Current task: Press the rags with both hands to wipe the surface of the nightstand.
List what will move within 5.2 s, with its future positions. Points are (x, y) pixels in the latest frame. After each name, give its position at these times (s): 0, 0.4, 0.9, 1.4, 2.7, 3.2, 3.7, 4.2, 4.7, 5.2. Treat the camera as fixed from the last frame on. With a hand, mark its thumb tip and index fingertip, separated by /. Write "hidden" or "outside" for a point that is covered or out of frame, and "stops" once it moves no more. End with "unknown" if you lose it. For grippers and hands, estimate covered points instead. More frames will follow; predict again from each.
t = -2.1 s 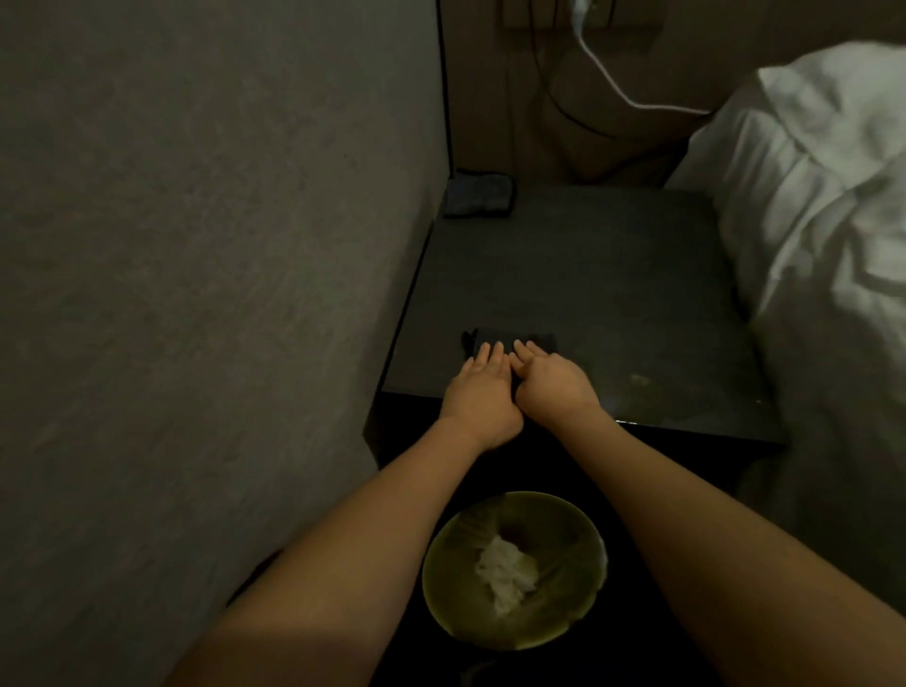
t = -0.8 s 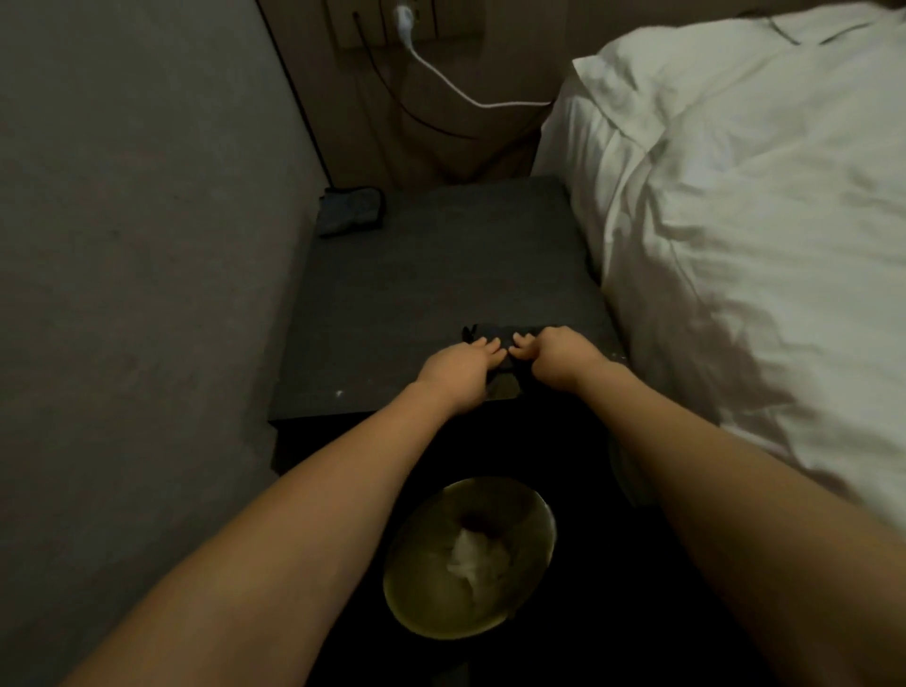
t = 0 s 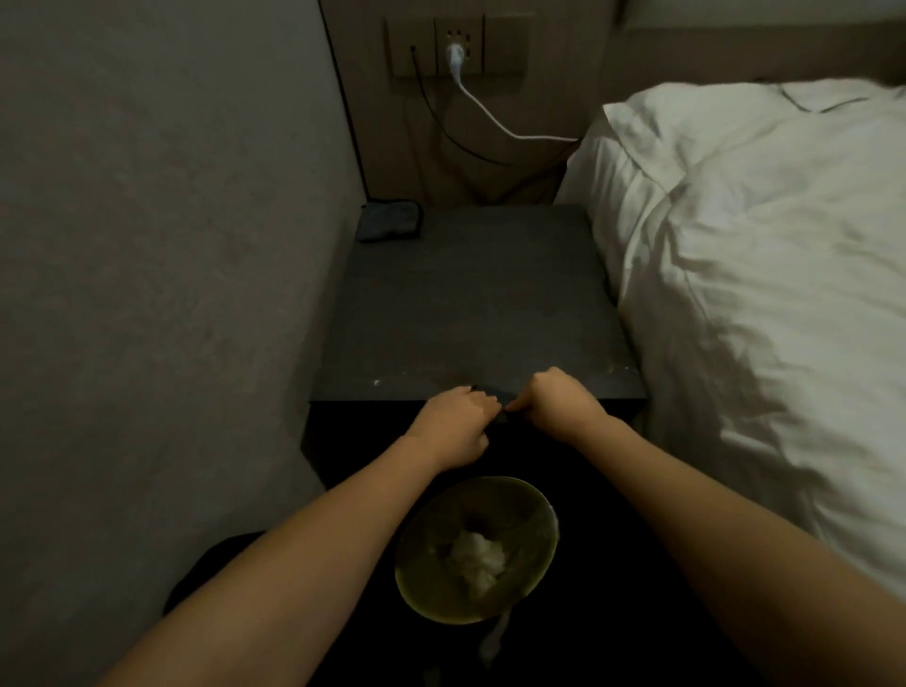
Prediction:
small dark folded rag: (503, 405) (493, 346) (354, 358) (376, 369) (592, 350) (517, 365) (494, 379) (605, 339) (589, 366) (469, 385)
left hand: (486, 427)/(500, 401) (472, 355)/(482, 348) (327, 386)/(347, 343) (362, 419)/(371, 361) (573, 383)/(582, 343) (495, 402)/(509, 355) (482, 408)/(485, 401) (592, 338)/(588, 341) (583, 374)/(582, 364) (462, 400)/(468, 388)
right hand: (525, 406)/(504, 406) (501, 341)/(487, 339) (373, 371)/(352, 357) (397, 391)/(371, 364) (600, 383)/(586, 350) (531, 396)/(512, 364) (515, 384)/(504, 390) (614, 340)/(591, 330) (607, 377)/(587, 369) (490, 385)/(487, 391)

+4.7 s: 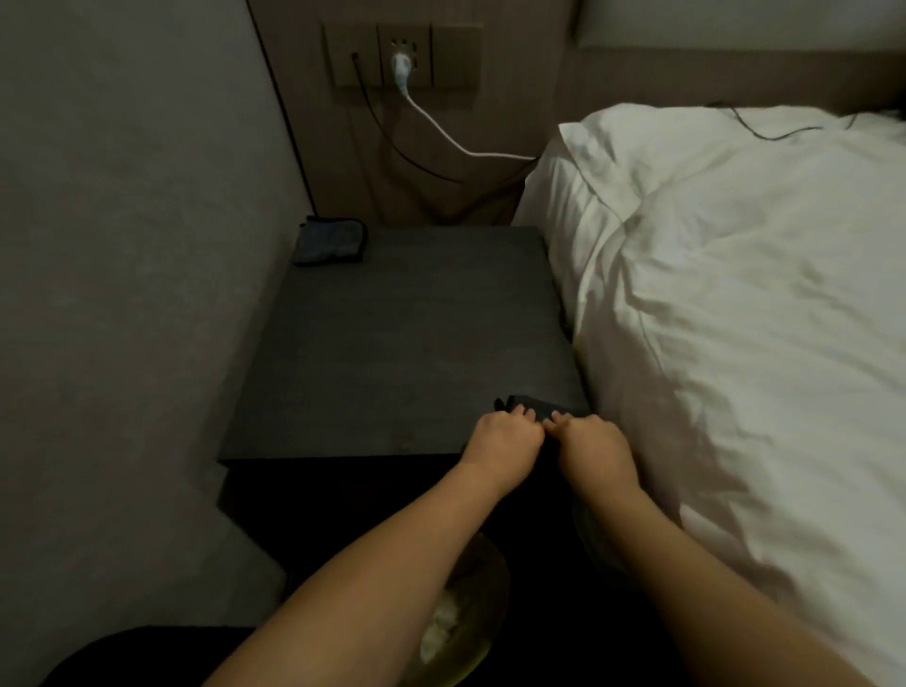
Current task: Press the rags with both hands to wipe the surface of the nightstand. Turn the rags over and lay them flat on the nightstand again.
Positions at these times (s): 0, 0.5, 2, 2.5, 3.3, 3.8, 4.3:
small dark folded rag: (539, 414) (400, 441) (550, 418) (436, 435) (375, 237) (421, 181) (380, 156)
gray rag with black trim: (330, 241) (330, 241) (330, 241) (330, 241) (330, 241) (338, 240) (378, 250)
left hand: (532, 424)/(533, 410) (394, 459)/(404, 441) (531, 463)/(530, 441) (427, 457)/(446, 424) (350, 273)/(363, 263) (346, 233)/(328, 214) (381, 245)/(364, 220)
right hand: (558, 428)/(538, 415) (424, 442)/(425, 446) (570, 459)/(550, 438) (452, 459)/(440, 455) (397, 247)/(394, 246) (441, 180)/(444, 180) (404, 158)/(402, 154)

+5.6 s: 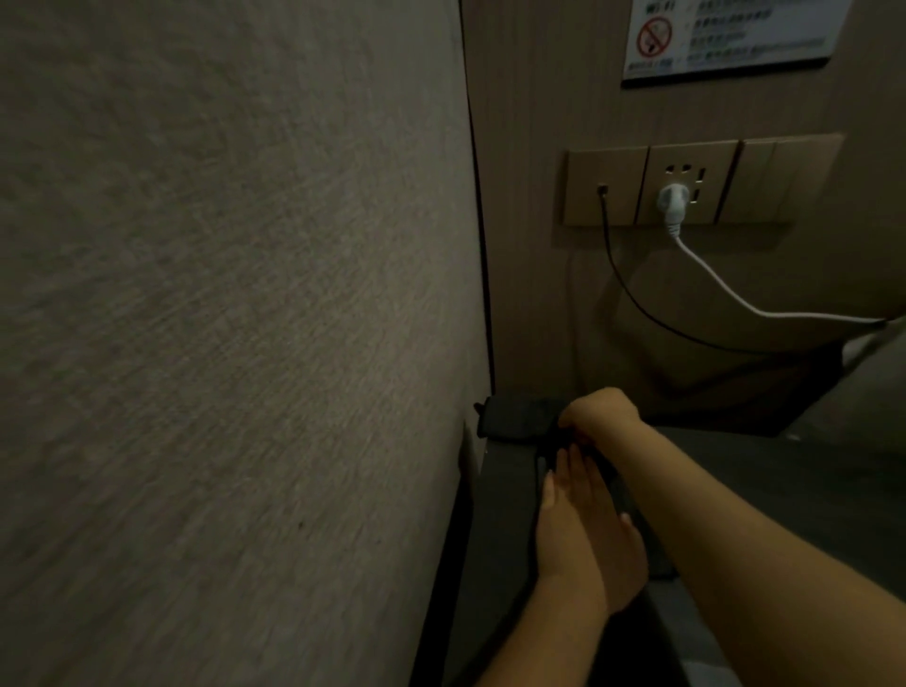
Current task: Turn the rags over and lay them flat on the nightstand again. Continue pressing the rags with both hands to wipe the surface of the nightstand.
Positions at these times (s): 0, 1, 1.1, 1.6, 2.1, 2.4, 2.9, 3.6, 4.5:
gray rag with black trim: (602, 510) (579, 509) (618, 510) (646, 460) (835, 480) (884, 492) (866, 545) (592, 534) (628, 554)
left hand: (624, 508)/(588, 447) (582, 521)/(568, 452) (623, 525)/(609, 456) (662, 477)/(635, 413) (857, 505)/(811, 425) (900, 518)/(861, 436) (879, 575)/(845, 485) (604, 576)/(572, 482) (659, 600)/(612, 499)
right hand: (558, 422)/(574, 428) (588, 509)/(566, 464) (628, 510)/(602, 463) (678, 455)/(656, 422) (858, 475)/(817, 440) outside/(880, 448) (887, 543)/(857, 492) (589, 539)/(578, 488) (647, 562)/(617, 505)

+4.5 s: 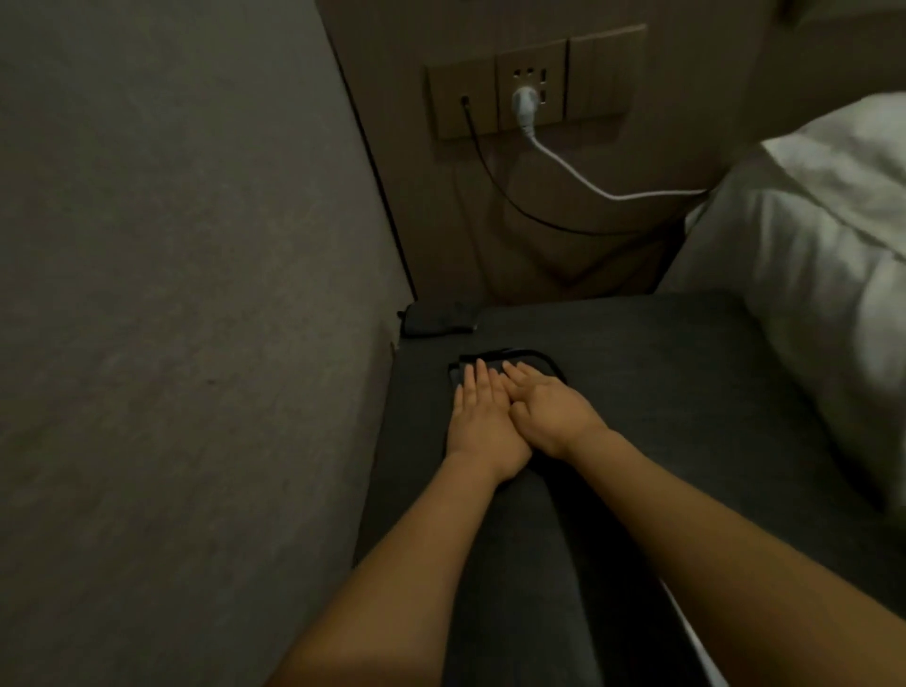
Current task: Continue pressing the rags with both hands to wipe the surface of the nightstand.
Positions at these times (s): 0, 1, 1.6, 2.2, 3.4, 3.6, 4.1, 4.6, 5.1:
gray rag with black trim: (507, 398) (725, 419) (508, 409) (409, 429) (746, 427) (733, 428) (573, 422) (429, 440) (507, 468)
left hand: (526, 422)/(492, 361) (735, 448)/(702, 375) (518, 436)/(492, 369) (422, 454)/(393, 391) (761, 446)/(726, 378) (739, 457)/(716, 381) (575, 453)/(556, 381) (434, 465)/(414, 401) (516, 485)/(487, 424)
right hand: (510, 395)/(494, 363) (737, 438)/(706, 380) (508, 410)/(495, 366) (412, 433)/(398, 389) (762, 443)/(730, 386) (752, 443)/(724, 383) (572, 428)/(559, 383) (429, 449)/(419, 402) (509, 482)/(491, 426)

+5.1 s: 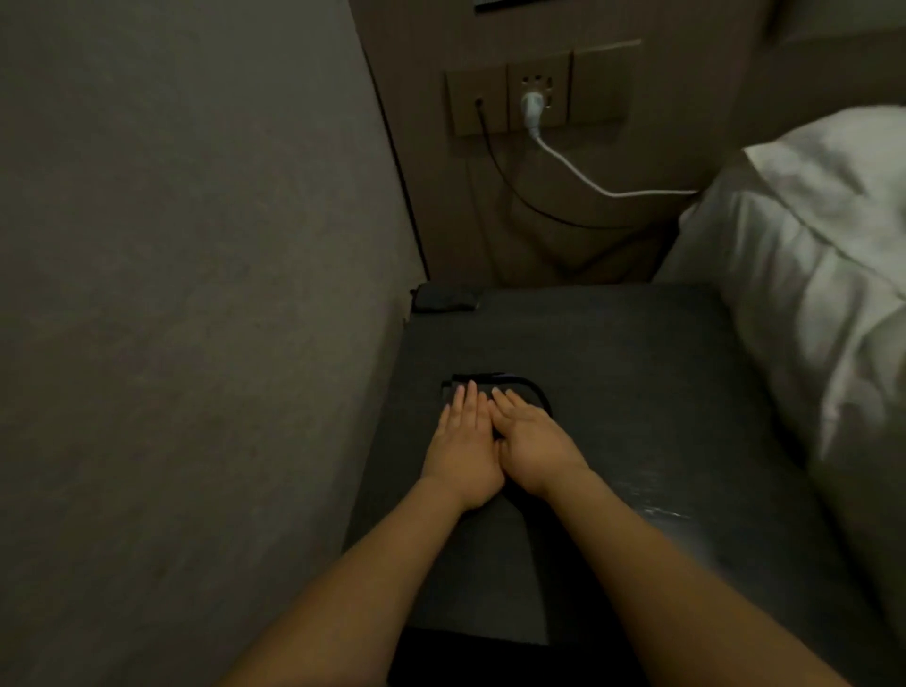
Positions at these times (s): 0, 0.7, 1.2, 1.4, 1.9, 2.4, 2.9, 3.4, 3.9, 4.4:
gray rag with black trim: (495, 421) (740, 438) (730, 512) (722, 506) (562, 431) (440, 445) (466, 489) (644, 513) (760, 488) (769, 550)
left hand: (502, 435)/(482, 384) (744, 455)/(719, 393) (735, 535)/(714, 457) (724, 528)/(701, 453) (562, 458)/(550, 391) (446, 471)/(426, 406) (472, 500)/(452, 443) (648, 523)/(621, 455) (768, 511)/(738, 440) (774, 580)/(748, 497)
right hand: (495, 431)/(485, 386) (749, 457)/(730, 397) (738, 537)/(717, 464) (725, 529)/(705, 460) (560, 442)/(555, 394) (439, 452)/(434, 408) (467, 503)/(458, 449) (665, 544)/(628, 465) (762, 514)/(746, 453) (780, 594)/(758, 509)

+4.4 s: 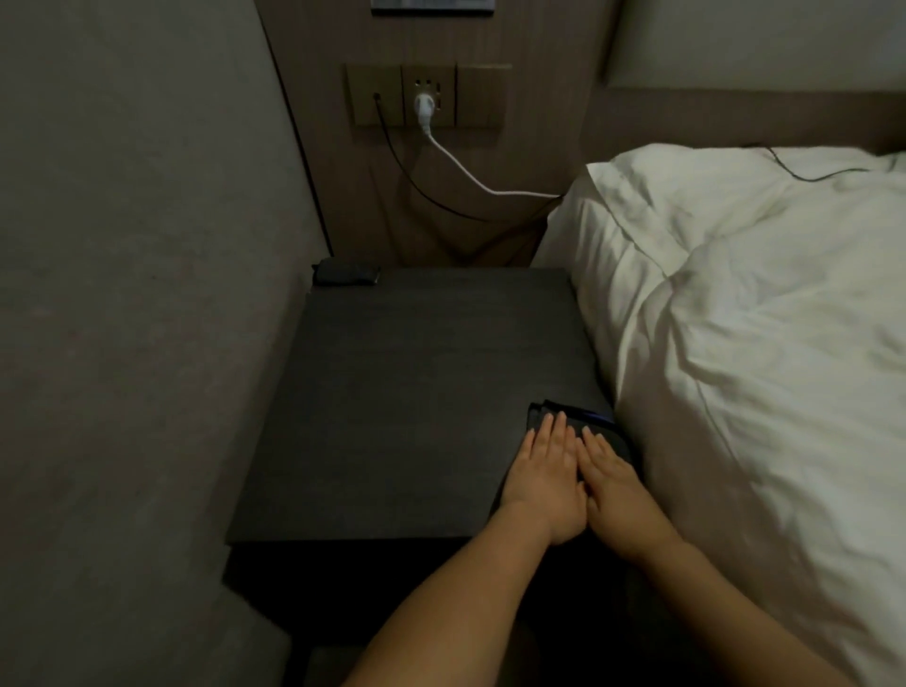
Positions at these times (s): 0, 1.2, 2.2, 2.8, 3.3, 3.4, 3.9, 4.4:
gray rag with black trim: (578, 453) (316, 432) (453, 470) (597, 469) (562, 501) (541, 503) (377, 503) (280, 509)
left hand: (579, 474)/(568, 420) (314, 442)/(305, 397) (456, 483)/(440, 429) (599, 489)/(588, 433) (540, 551)/(552, 471) (521, 553)/(531, 474) (348, 532)/(373, 471) (253, 540)/(269, 475)
right hand: (578, 478)/(574, 428) (308, 443)/(309, 400) (450, 487)/(445, 438) (598, 495)/(591, 441) (569, 518)/(553, 473) (542, 517)/(529, 475) (368, 527)/(366, 479) (308, 591)/(295, 535)

